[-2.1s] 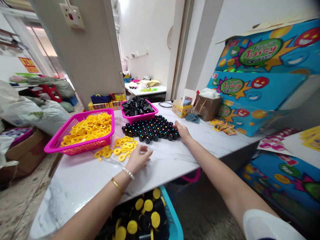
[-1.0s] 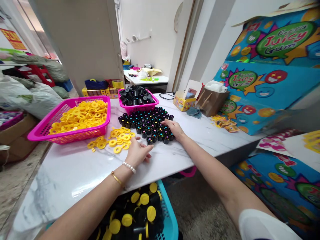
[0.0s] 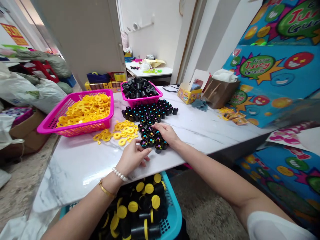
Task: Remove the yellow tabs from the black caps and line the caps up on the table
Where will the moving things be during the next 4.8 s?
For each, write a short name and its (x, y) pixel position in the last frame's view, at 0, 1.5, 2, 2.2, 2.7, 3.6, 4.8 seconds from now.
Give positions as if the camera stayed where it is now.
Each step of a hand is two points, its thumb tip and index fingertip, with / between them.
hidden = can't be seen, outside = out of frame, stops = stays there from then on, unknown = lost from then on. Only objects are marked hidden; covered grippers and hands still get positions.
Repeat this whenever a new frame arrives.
black cap with purple centre: (144, 143) (96, 172) (99, 174) (100, 173) (102, 173) (98, 175) (98, 177)
yellow ring tab: hidden (111, 161) (104, 167) (108, 171) (110, 176) (102, 171) (105, 170)
left hand: (151, 148)/(145, 143) (107, 173)/(103, 167) (110, 175)/(107, 167) (111, 173)/(106, 170) (111, 173)/(106, 172) (110, 174)/(107, 170) (106, 178)/(111, 174)
right hand: (155, 123)/(151, 128) (115, 163)/(117, 164) (104, 163)/(109, 170) (104, 164)/(107, 164) (103, 168)/(105, 162) (97, 167)/(102, 164) (97, 166)/(110, 164)

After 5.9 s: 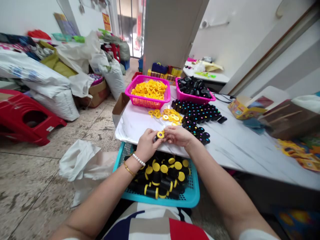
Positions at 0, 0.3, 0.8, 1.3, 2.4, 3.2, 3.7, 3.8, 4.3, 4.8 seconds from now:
black cap: hidden hidden hidden hidden (198, 140) (167, 141) (168, 141) (168, 141) (170, 145) (170, 141)
yellow ring tab: hidden hidden hidden hidden (200, 160) (172, 139) (170, 138) (170, 139) (172, 141) (171, 138)
left hand: (162, 139)/(162, 135) (163, 138)/(161, 136) (163, 139)/(159, 138) (165, 133)/(162, 130) (200, 145)/(195, 139) (171, 144)/(171, 140) (170, 145)/(169, 142) (170, 144)/(170, 143) (172, 136)/(169, 142) (172, 142)/(171, 137)
right hand: (162, 130)/(164, 133) (158, 135)/(163, 133) (159, 134)/(162, 135) (168, 157)/(169, 159) (201, 152)/(198, 145) (172, 138)/(170, 131) (169, 134)/(173, 138) (169, 134)/(172, 138) (171, 137)/(172, 138) (175, 133)/(170, 135)

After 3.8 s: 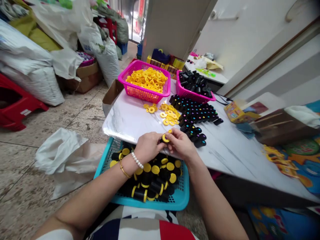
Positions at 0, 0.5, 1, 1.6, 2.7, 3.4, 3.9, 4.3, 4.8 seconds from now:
black cap with blue centre: hidden hidden hidden hidden hidden hidden (182, 144) (165, 140) (166, 141)
yellow ring tab: hidden hidden hidden hidden hidden (214, 158) (199, 157) (174, 141) (170, 139)
left hand: (164, 143)/(164, 142) (168, 135)/(164, 141) (168, 142)/(167, 136) (167, 143)/(166, 142) (161, 122)/(163, 118) (196, 155)/(199, 146) (186, 149)/(183, 143) (171, 145)/(166, 141) (172, 146)/(165, 141)
right hand: (165, 133)/(168, 138) (167, 136)/(167, 138) (172, 133)/(166, 134) (166, 137)/(168, 137) (187, 147)/(184, 146) (214, 156)/(210, 149) (201, 156)/(199, 147) (175, 138)/(177, 140) (169, 134)/(174, 136)

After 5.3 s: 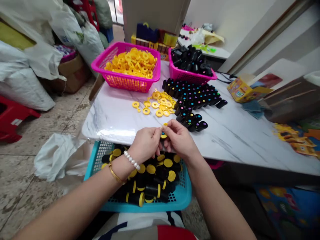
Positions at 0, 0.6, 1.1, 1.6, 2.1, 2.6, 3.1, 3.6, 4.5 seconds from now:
black cap with blue centre: (162, 138) (157, 139) (161, 137) (161, 139) (161, 141) (158, 143) hidden hidden hidden
yellow ring tab: (164, 133) (159, 136) (162, 134) (162, 138) (164, 140) (160, 140) hidden hidden hidden
left hand: (164, 130)/(163, 144) (164, 140)/(164, 135) (161, 140)/(162, 132) (163, 142)/(160, 138) (164, 146)/(161, 140) (159, 145)/(158, 141) (134, 185)/(137, 158) (140, 172)/(152, 155) (160, 122)/(159, 117)
right hand: (162, 127)/(165, 131) (162, 135)/(160, 128) (168, 126)/(165, 131) (157, 132)/(162, 132) (160, 136)/(165, 137) (160, 137)/(159, 136) (182, 204)/(183, 177) (158, 176)/(162, 153) (163, 170)/(157, 163)

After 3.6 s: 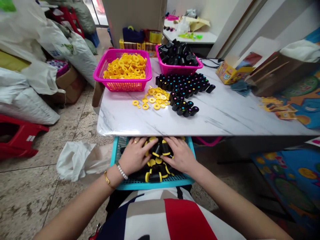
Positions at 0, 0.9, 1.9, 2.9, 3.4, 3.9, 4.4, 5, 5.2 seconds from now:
black cap with teal centre: hidden hidden hidden (171, 120) (161, 130) (161, 128) (164, 131) (161, 125) (160, 130)
yellow ring tab: hidden hidden (194, 130) (188, 120) (164, 127) (163, 125) (165, 127) (162, 120) (162, 127)
left hand: (149, 155)/(156, 140) (158, 112)/(156, 109) (179, 123)/(179, 115) (175, 125)/(170, 119) (166, 131)/(162, 127) (164, 131)/(161, 129) (164, 122)/(166, 132) (161, 123)/(166, 130) (164, 130)/(164, 125)
right hand: (164, 155)/(164, 137) (166, 147)/(160, 143) (196, 126)/(194, 127) (191, 116)/(190, 118) (164, 120)/(167, 124) (162, 120)/(167, 123) (164, 120)/(166, 123) (162, 126)/(163, 123) (163, 126)/(163, 121)

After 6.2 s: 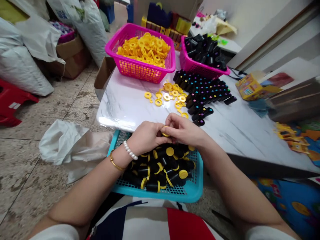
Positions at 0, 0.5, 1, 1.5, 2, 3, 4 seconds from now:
yellow ring tab: (165, 133) (161, 163) hidden hidden hidden hidden hidden
black cap with pink centre: hidden (194, 125) (194, 125) (194, 125) (185, 130) (167, 131) (169, 130)
yellow ring tab: hidden hidden (173, 115) (216, 133) (200, 131) (173, 129) (173, 128)
left hand: (170, 141)/(165, 138) (164, 169)/(165, 151) (174, 121)/(173, 123) (203, 133)/(198, 127) (185, 134)/(186, 127) (169, 135)/(169, 133) (174, 136)/(174, 125)
right hand: (162, 130)/(166, 129) (163, 158)/(164, 159) (194, 153)/(188, 153) (215, 132)/(211, 135) (203, 130)/(198, 134) (174, 121)/(174, 126) (177, 122)/(177, 129)

